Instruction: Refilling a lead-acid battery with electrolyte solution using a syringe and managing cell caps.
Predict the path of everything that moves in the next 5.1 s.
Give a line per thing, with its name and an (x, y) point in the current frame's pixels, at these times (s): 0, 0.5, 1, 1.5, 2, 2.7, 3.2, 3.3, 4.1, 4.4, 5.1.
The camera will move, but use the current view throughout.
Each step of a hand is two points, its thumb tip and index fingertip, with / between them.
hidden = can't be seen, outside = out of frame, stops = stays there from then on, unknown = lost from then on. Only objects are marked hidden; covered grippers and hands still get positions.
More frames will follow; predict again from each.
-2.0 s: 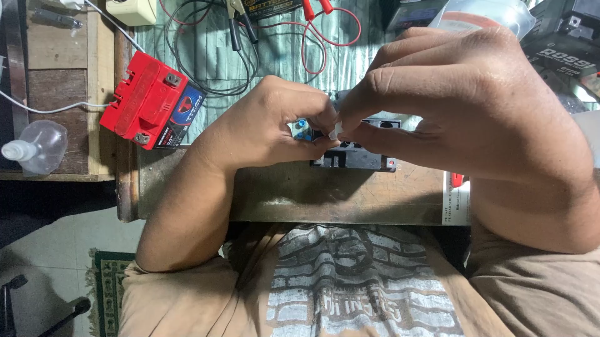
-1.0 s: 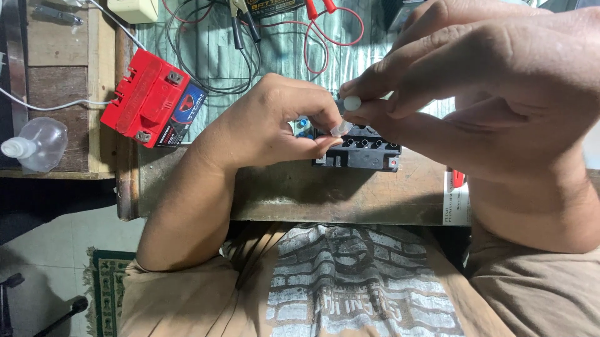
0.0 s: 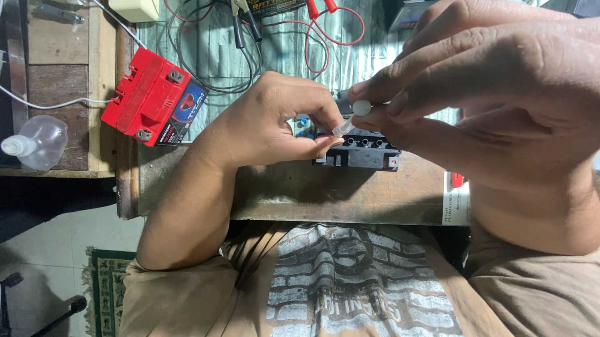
thin clear syringe: (347, 124) (346, 125) (346, 123) (342, 121) (340, 123) (338, 125) (336, 126) (333, 126) (329, 129) (337, 122) outside
left hand: (342, 136)/(334, 135) (344, 140)/(340, 133) (342, 136)/(347, 128) (344, 128)/(343, 126) (345, 128)/(336, 125) (344, 128)/(339, 126) (336, 139)/(344, 119) (334, 136)/(341, 122) (333, 136)/(338, 120) (337, 130)/(341, 107) (563, 12)/outside
right hand: (372, 115)/(373, 115) (354, 114)/(353, 118) (348, 116)/(351, 120) (347, 123)/(350, 127) (345, 124)/(350, 129) (340, 133)/(337, 127) (327, 124)/(336, 133) (323, 124)/(332, 133) (327, 116)/(334, 133) (359, 103)/(362, 114) outside

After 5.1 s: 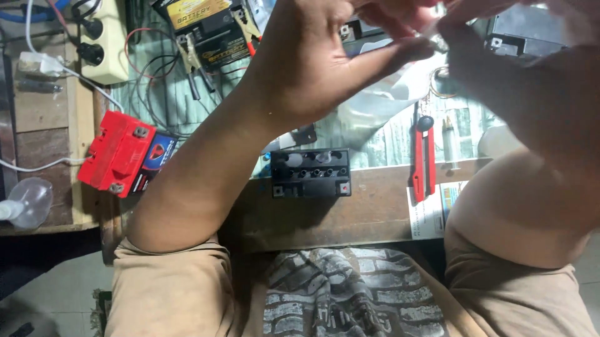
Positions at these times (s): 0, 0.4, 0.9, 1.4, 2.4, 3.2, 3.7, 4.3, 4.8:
thin clear syringe: (431, 33) (403, 43) (403, 43) (407, 37) (412, 45) (404, 46) (408, 44) (347, 109) (247, 159)
left hand: (429, 60)/(424, 15) (418, 56)/(409, 6) (414, 48)/(391, 25) (414, 39)/(387, 28) (410, 50)/(384, 25) (401, 39)/(376, 18) (400, 30)/(372, 11) (322, 123)/(318, 87) (260, 163)/(255, 152)
right hand: (458, 21)/(463, 29) (430, 38)/(427, 28) (446, 37)/(445, 32) (460, 40)/(461, 41) (485, 37)/(488, 47) (495, 36)/(499, 53) (500, 51)/(506, 74) (403, 112)/(386, 121) (257, 152)/(258, 158)

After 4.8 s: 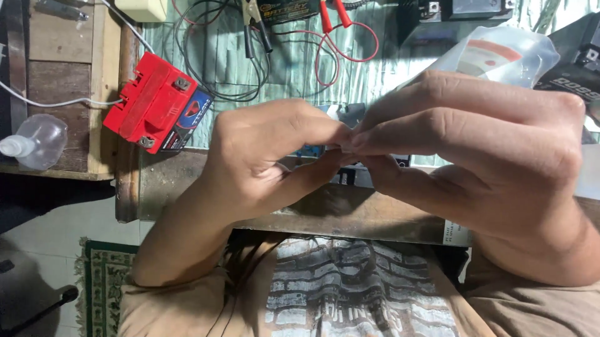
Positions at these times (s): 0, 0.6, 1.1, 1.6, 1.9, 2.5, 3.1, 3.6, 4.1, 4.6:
thin clear syringe: (346, 145) (344, 149) (338, 150) (339, 149) (341, 148) (352, 149) (351, 150) (431, 136) outside (540, 25)
left hand: (350, 151)/(353, 139) (347, 152)/(351, 140) (339, 165)/(336, 152) (341, 158)/(339, 148) (343, 156)/(340, 149) (343, 158)/(343, 152) (346, 162)/(349, 151) (409, 161)/(416, 142) outside outside
right hand: (370, 141)/(372, 148) (351, 142)/(353, 154) (344, 161)/(338, 152) (352, 157)/(356, 143) (364, 147)/(369, 128) (397, 145)/(406, 115) (424, 136)/(439, 95) (483, 111)/(515, 52) (568, 54)/outside outside

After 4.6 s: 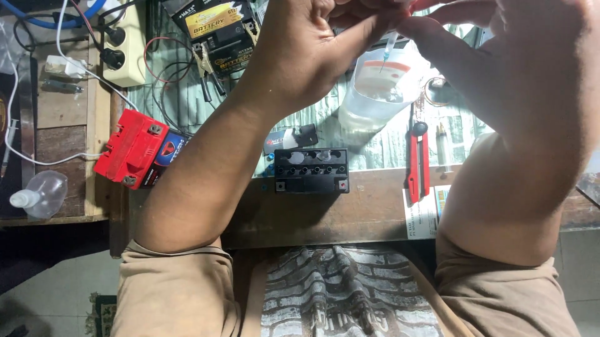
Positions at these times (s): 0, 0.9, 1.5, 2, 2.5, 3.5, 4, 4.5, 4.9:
thin clear syringe: (391, 39) (524, 153) (447, 156) (448, 134) stops
small blue cell cap: (263, 187) hidden hidden (263, 171) (283, 166) hidden hidden (285, 165) (285, 165)
left hand: (395, 20)/(401, 0) (252, 117)/(255, 87) (264, 188)/(256, 183) (261, 174)/(260, 169) (272, 168)/(279, 166) (274, 163)/(275, 166) (268, 176)/(274, 167) (255, 179)/(255, 162) (259, 165)/(256, 162)
right hand: (395, 15)/outside (509, 174)/(515, 193) (438, 169)/(443, 175) (432, 175)/(431, 179) (404, 178)/(405, 176) (399, 176)/(399, 176) stops

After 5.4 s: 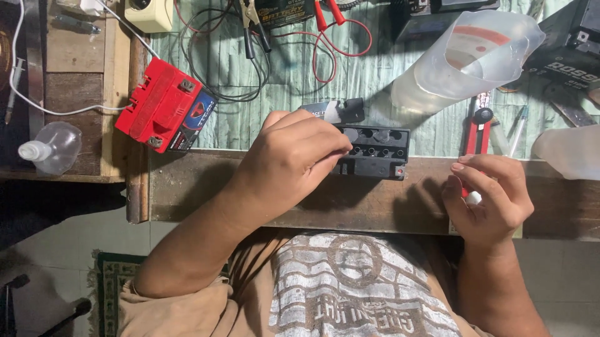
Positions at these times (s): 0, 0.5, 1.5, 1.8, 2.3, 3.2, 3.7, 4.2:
left hand: (338, 150)/(344, 152) (336, 149)/(344, 154) (297, 154)/(307, 139) (280, 159)/(284, 140) (279, 154)/(300, 144) (344, 128)/(346, 151) (356, 130)/(375, 146) (358, 157)/(378, 163)

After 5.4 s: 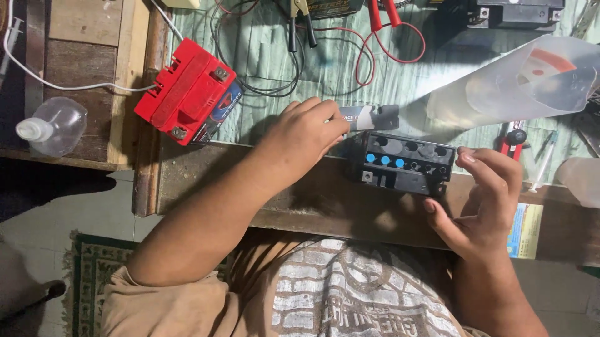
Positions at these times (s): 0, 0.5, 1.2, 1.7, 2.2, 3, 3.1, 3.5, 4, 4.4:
small blue cell cap: hidden (409, 187) (421, 164) hidden hidden (414, 165) stops
small blue cell cap: hidden hidden hidden hidden hidden hidden hidden hidden (407, 185) (430, 193)
left hand: (333, 136)/(339, 134) (394, 188)/(407, 187) (400, 173)/(400, 164) (394, 167)/(396, 154) (391, 163)/(394, 151) (312, 160)/(340, 139) (309, 154)/(334, 145) (311, 155)/(319, 154) (399, 196)/(408, 177) (423, 205)/(438, 189)
right hand: (431, 196)/(465, 160) (422, 212)/(428, 196) (421, 167)/(425, 170) (419, 166)/(422, 164) (423, 171)/(422, 165) (427, 206)/(426, 167) (435, 210)/(438, 167) (455, 199)/(462, 169) (429, 206)/(431, 199) (432, 205)/(433, 193)

